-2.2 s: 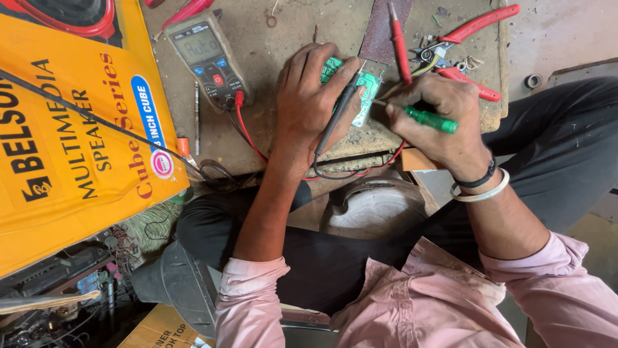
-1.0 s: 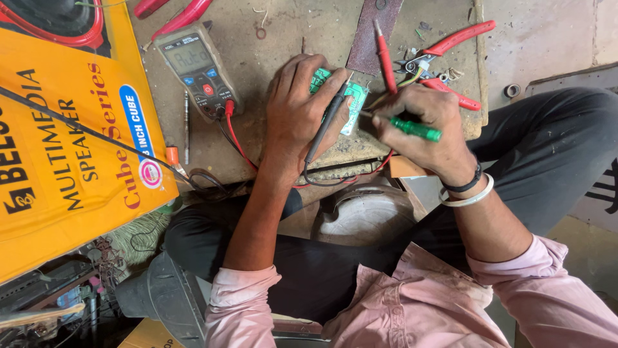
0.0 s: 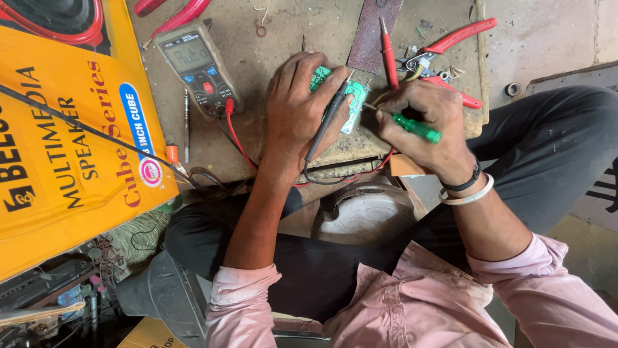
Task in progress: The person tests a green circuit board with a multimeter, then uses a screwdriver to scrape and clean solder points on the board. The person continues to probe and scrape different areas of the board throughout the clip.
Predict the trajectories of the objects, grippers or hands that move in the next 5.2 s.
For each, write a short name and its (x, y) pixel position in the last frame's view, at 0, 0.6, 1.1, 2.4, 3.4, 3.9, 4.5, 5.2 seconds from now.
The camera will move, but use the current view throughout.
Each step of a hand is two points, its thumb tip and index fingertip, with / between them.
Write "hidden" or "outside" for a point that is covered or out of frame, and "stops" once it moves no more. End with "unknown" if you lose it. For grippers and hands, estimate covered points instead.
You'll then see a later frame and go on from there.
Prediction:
right hand: (380, 120)/(390, 116) (378, 127)/(386, 121) (377, 126)/(386, 123) (375, 132)/(384, 128) (377, 126)/(383, 121) (378, 126)/(387, 121) (378, 122)/(385, 117) (379, 118)/(385, 111)

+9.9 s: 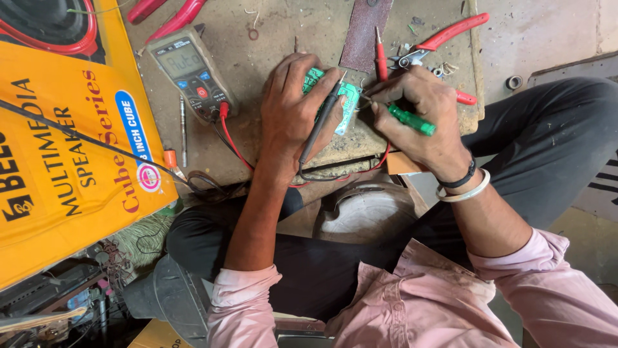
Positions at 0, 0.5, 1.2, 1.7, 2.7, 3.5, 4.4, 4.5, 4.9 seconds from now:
green-handled screwdriver: (404, 117) (402, 120) (404, 122) (403, 124) (404, 120) (397, 128) (399, 126) stops

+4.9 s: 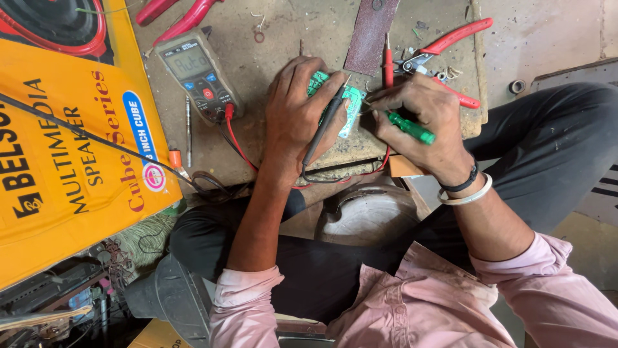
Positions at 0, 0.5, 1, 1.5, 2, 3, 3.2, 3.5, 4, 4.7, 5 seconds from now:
green circuit board: (341, 101) (338, 101) (315, 90) (305, 93) (313, 88) (328, 96) (328, 96) (328, 96) (328, 98) (323, 99) (323, 94)
green-handled screwdriver: (404, 125) (400, 130) (419, 122) (418, 120) (415, 121) (399, 143) (400, 142) (403, 140) (405, 143) (388, 122) (405, 140)
black multimeter probe: (326, 120) (325, 122) (320, 112) (308, 121) (340, 139) stops
left hand: (342, 104)/(341, 75) (341, 105)/(339, 76) (333, 91)/(321, 57) (312, 95)/(297, 69) (318, 83)/(313, 54) (326, 90)/(328, 63) (327, 90)/(329, 63) (326, 91)/(329, 64) (326, 92)/(329, 66) (345, 119)/(337, 79) (336, 112)/(340, 104)
right hand: (377, 118)/(380, 111) (378, 120)/(378, 112) (386, 108)/(389, 102) (386, 105)/(390, 99) (376, 109)/(385, 99) (380, 133)/(358, 91) (382, 133)/(356, 95) (381, 130)/(357, 97) (381, 132)/(360, 105) (369, 117)/(368, 99) (379, 140)/(370, 118)

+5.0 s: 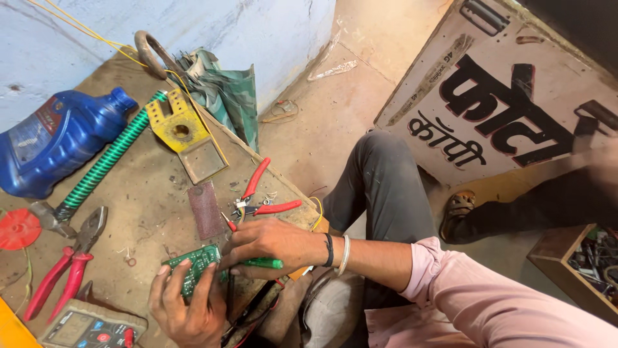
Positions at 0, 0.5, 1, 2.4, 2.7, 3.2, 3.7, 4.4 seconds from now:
green-handled screwdriver: (257, 262) (261, 258) (253, 256) (250, 249) (257, 246) (253, 251) (253, 249) (253, 258)
left hand: (216, 271)/(212, 266) (225, 268)/(191, 257) (229, 266)/(194, 247) (219, 260)/(190, 248) (224, 257)/(195, 246) (223, 256)/(190, 245) (227, 261)/(190, 246) (226, 261)/(191, 251)
right hand: (239, 277)/(221, 271) (240, 271)/(225, 259) (248, 268)/(232, 259) (241, 260)/(237, 249) (243, 254)/(233, 248) (242, 262)/(232, 256) (242, 261)/(232, 254) (244, 269)/(228, 259)

